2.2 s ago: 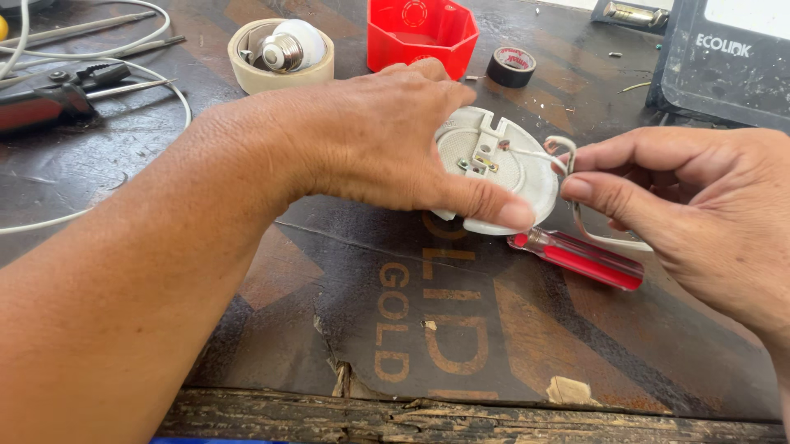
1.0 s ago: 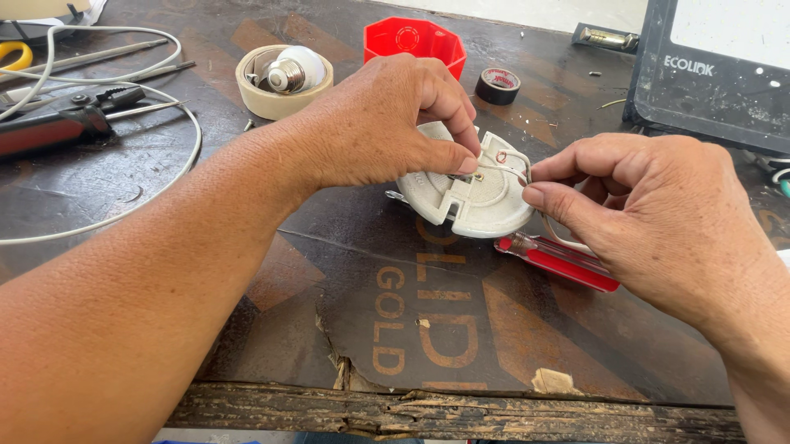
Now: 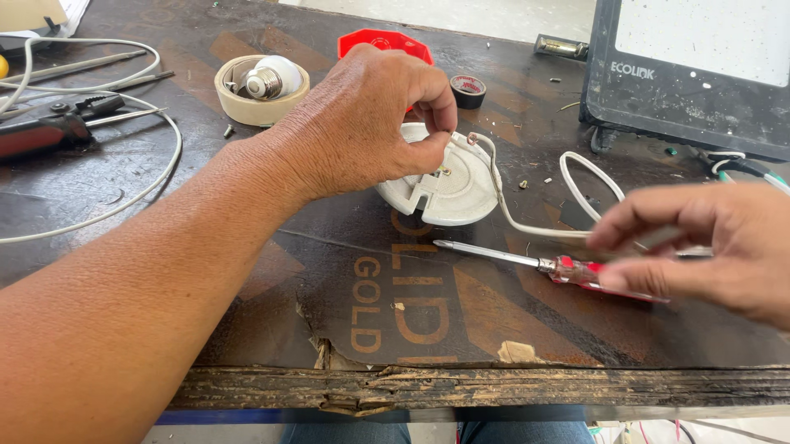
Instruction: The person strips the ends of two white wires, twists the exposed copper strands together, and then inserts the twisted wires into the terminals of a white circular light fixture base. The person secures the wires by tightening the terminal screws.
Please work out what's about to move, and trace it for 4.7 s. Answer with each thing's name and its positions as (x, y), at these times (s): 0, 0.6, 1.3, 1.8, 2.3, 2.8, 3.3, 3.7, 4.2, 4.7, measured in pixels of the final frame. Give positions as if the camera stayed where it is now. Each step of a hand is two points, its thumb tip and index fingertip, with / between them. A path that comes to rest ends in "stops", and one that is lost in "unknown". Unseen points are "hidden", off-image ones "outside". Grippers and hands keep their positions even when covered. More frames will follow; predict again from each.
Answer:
white two-wire cable: (504, 207) (513, 179) (515, 165) (509, 155) (542, 186) (570, 219) (548, 225) (535, 212) (597, 236) (465, 174)
left hand: (440, 145)/(438, 131) (448, 107)/(443, 94) (444, 120)/(455, 100) (478, 117)/(475, 117) (507, 154)/(483, 157) (521, 199)/(498, 203) (487, 203)/(458, 210) (479, 222)/(453, 169) (477, 214)/(435, 167) (436, 121)/(439, 114)
right hand: (615, 268)/(615, 247) (513, 117)/(489, 146) (504, 132)/(506, 159) (507, 113)/(496, 139) (521, 136)/(522, 154) (523, 169)/(524, 183) (491, 178)/(494, 187) (485, 176)/(482, 173) (482, 181)/(478, 173) (476, 179)/(478, 174)

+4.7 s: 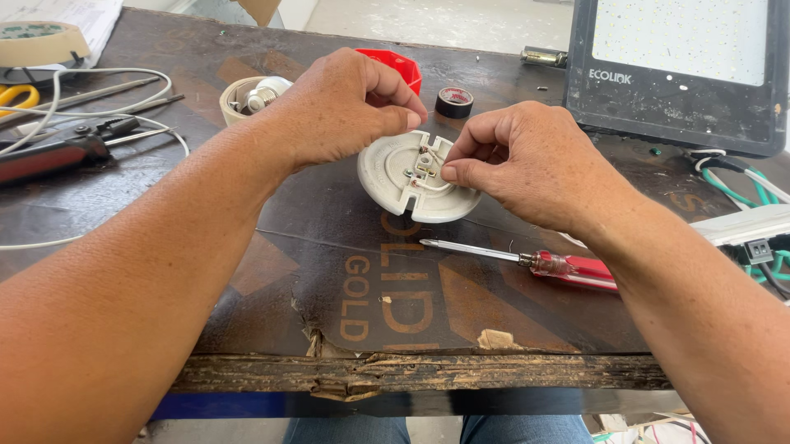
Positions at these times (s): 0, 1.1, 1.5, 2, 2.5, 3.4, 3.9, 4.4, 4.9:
white two-wire cable: (439, 170) (431, 164) (437, 167) (451, 174) (453, 173) (445, 167) (450, 170) (446, 187) (447, 188)
left hand: (412, 123)/(416, 117) (419, 141)/(413, 151) (427, 150)/(407, 154) (428, 157)/(389, 134) (415, 157)/(401, 115) (419, 158)/(415, 132) (426, 160)/(408, 121) (428, 179)/(402, 138) (417, 140)/(392, 143)
right hand: (449, 174)/(452, 170) (449, 170)/(452, 172) (442, 165)/(449, 167) (448, 166)/(462, 162) (448, 163)/(464, 163) (452, 159)/(465, 160) (458, 167)/(464, 168) (448, 180)/(460, 182) (452, 176)/(457, 176)

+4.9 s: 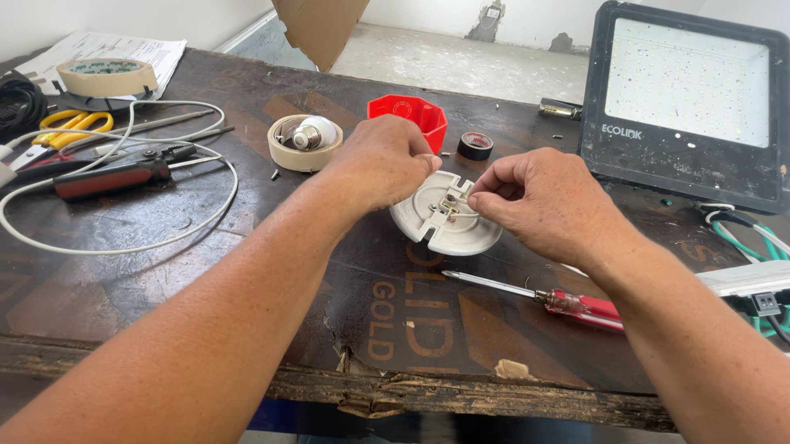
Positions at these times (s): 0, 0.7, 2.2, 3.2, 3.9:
white round light fixture base: (447, 212) (449, 188) (458, 187) (460, 196) (460, 196)
white two-wire cable: (467, 211) (618, 226) stops
small terminal screw: hidden (459, 197) (467, 180) (476, 181) hidden
left hand: (441, 168)/(419, 170) (448, 163)/(443, 148) (455, 161)/(447, 147) (473, 174)/(464, 180) (477, 168)/(470, 172)
right hand: (472, 201)/(477, 202) (468, 211)/(468, 204) (478, 184)/(482, 174) (480, 188)/(481, 179) (488, 166)/(489, 170)

